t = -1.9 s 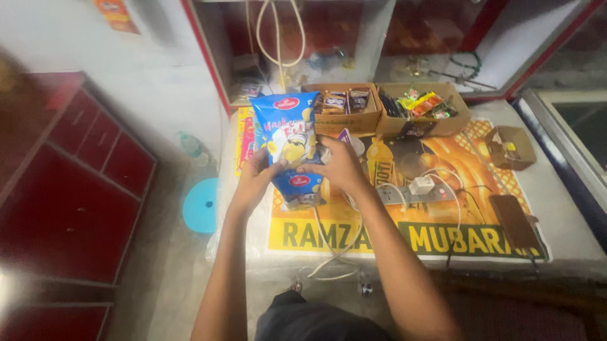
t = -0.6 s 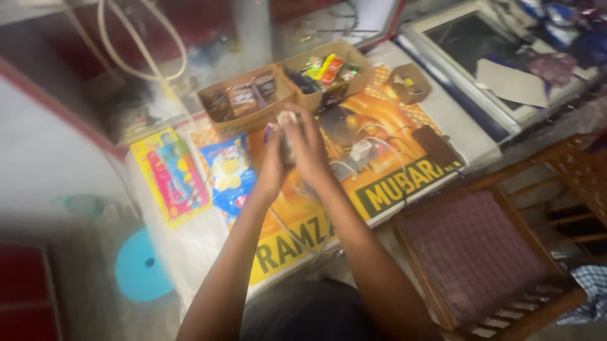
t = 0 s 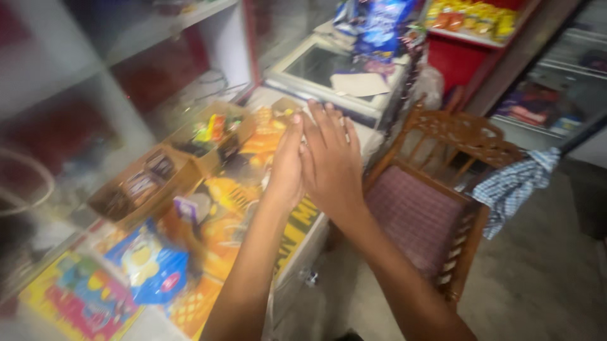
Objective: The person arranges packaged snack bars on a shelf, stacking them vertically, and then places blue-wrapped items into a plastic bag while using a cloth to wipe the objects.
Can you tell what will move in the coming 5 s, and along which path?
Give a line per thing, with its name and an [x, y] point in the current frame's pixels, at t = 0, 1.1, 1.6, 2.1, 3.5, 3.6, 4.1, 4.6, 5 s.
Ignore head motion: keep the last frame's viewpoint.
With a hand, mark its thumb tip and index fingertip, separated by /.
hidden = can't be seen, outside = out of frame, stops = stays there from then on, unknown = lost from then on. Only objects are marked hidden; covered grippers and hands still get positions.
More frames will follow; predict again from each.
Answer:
left hand: [295, 118]/[322, 111] outside unknown
right hand: [303, 149]/[305, 111] outside unknown

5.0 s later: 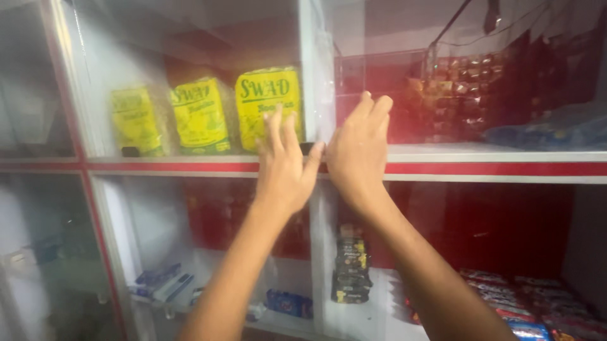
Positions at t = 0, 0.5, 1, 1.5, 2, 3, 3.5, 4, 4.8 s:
sliding glass cabinet door: [408, 76] [498, 76] [526, 88] [560, 107] [454, 110] [318, 110] [290, 119] [268, 127] hidden
red Snacks ZigZag pack: hidden hidden hidden hidden hidden [454, 335] [454, 335] [454, 335] [419, 298]
left hand: [323, 143]/[290, 109] [300, 137]/[265, 106] [443, 178]/[423, 121] [463, 163]/[449, 135] [462, 172]/[447, 134] [435, 170]/[378, 158] [388, 155]/[349, 161] [360, 151]/[332, 170] [410, 292]/[405, 273]
right hand: [346, 132]/[371, 95] [310, 141]/[325, 100] [550, 123]/outside [481, 156]/[547, 134] [445, 172]/[478, 149] [547, 149]/[583, 136] [525, 166]/[593, 139] [523, 157]/[555, 151] [422, 315]/[426, 291]

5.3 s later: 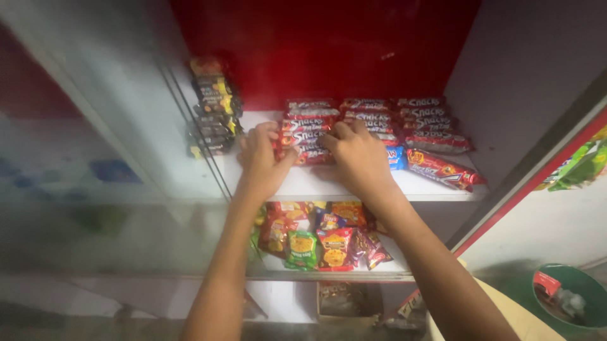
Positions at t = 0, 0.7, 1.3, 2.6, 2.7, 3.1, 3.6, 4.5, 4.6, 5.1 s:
red Snacks ZigZag pack: [309, 125] [317, 112] [315, 118] [315, 118] [315, 118] [315, 118] [315, 118] [315, 118] [315, 118] [295, 137]
red Snacks ZigZag pack: [305, 139] [305, 139] [312, 145] [311, 105] [311, 103] [311, 106] hidden hidden hidden hidden
red Snacks ZigZag pack: [308, 156] [308, 156] [308, 156] [308, 156] [308, 156] [320, 163] [313, 116] [294, 120] [293, 120] [294, 107]
left hand: [294, 152]/[276, 129] [292, 116]/[285, 106] [292, 123]/[284, 114] [291, 123]/[275, 107] [298, 125]/[277, 102] [316, 199]/[304, 164] [304, 148]/[255, 106] [301, 168]/[257, 119] [304, 163]/[256, 120] [305, 162]/[260, 126]
right hand: [320, 171]/[323, 142] [326, 122]/[327, 102] [322, 166]/[314, 138] [326, 115]/[319, 91] [319, 115]/[318, 78] [325, 182]/[312, 157] [323, 130]/[316, 107] [302, 137]/[306, 110] [304, 141]/[303, 113] [297, 113]/[306, 90]

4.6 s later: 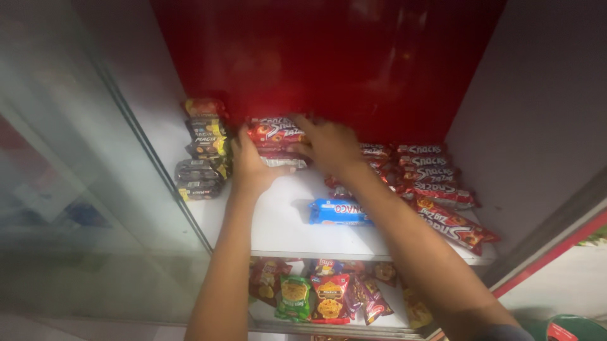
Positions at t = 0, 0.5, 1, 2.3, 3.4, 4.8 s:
red Snacks ZigZag pack: [277, 129] [277, 114] [273, 125] [279, 126] [282, 128] [275, 116]
red Snacks ZigZag pack: hidden hidden hidden [348, 175] [348, 175] [291, 160]
left hand: [292, 171]/[245, 123] [294, 170]/[249, 130] [279, 162]/[239, 116] [285, 143]/[242, 105] [297, 158]/[249, 111] [271, 133]/[269, 130]
right hand: [292, 149]/[294, 119] [287, 119]/[298, 95] [285, 132]/[291, 108] [291, 136]/[294, 116] [296, 150]/[298, 109] [283, 176]/[298, 154]

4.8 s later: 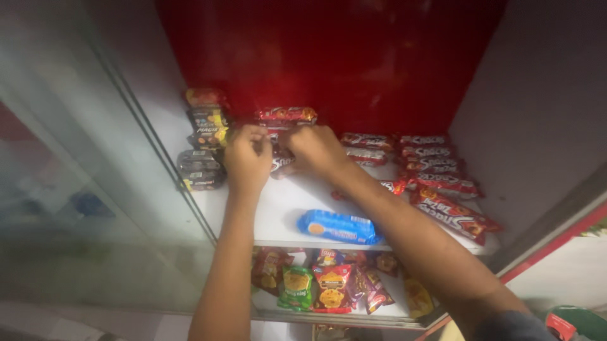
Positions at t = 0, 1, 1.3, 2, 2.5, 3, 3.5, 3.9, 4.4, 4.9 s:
red Snacks ZigZag pack: [287, 163] [284, 169] [284, 169] [284, 168] [285, 168] [288, 163] [284, 167] [278, 166] [278, 179] [277, 175]
red Snacks ZigZag pack: [362, 155] [340, 151] [312, 138] [308, 112] [309, 112] [308, 107] [277, 111] [280, 119] stops
red Snacks ZigZag pack: [372, 189] [372, 189] [372, 189] [372, 189] [372, 189] [372, 189] [372, 189] [359, 185] [302, 123] [281, 139]
left hand: [265, 136]/[263, 134] [259, 132]/[258, 137] [244, 129]/[255, 136] [272, 155]/[268, 137] [305, 179]/[260, 121] [299, 175]/[280, 107] [298, 173]/[270, 114] [303, 177]/[261, 111] [294, 193]/[253, 141] [298, 187]/[265, 151]
right hand: [279, 179]/[293, 157] [357, 162]/[356, 145] [333, 151]/[326, 127] [320, 130]/[325, 106] [318, 128]/[323, 104] [315, 120]/[316, 97] [301, 104]/[301, 89] [355, 190]/[348, 151] [297, 139]/[295, 107] [290, 146]/[294, 116]

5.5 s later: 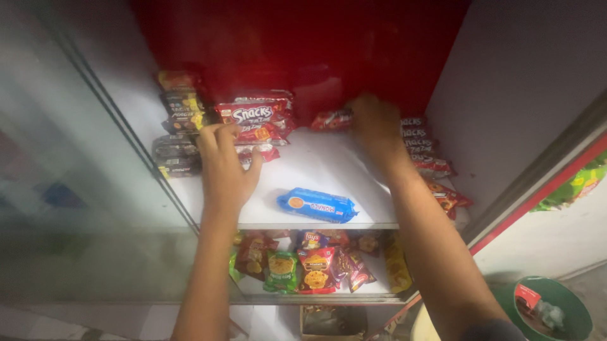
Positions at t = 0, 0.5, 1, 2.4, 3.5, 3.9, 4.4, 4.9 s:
red Snacks ZigZag pack: [256, 154] [253, 156] [256, 158] [258, 142] hidden hidden hidden hidden
red Snacks ZigZag pack: [337, 120] [252, 83] [245, 96] [273, 75] stops
red Snacks ZigZag pack: [446, 198] [446, 198] [446, 198] hidden [452, 173] [359, 124] [278, 143] [269, 127]
left hand: [256, 151]/[237, 130] [263, 162]/[243, 127] [266, 164]/[243, 129] [249, 136]/[235, 121] [288, 148]/[286, 147] [271, 131]/[270, 128] [278, 138]/[273, 138] [268, 142]/[255, 127]
right hand: [355, 120]/[350, 109] [268, 89]/[267, 70] [268, 104]/[262, 83] [334, 109]/[333, 106] [444, 176]/[441, 154] [361, 142]/[365, 116] [287, 164]/[287, 148] [282, 150]/[286, 128]

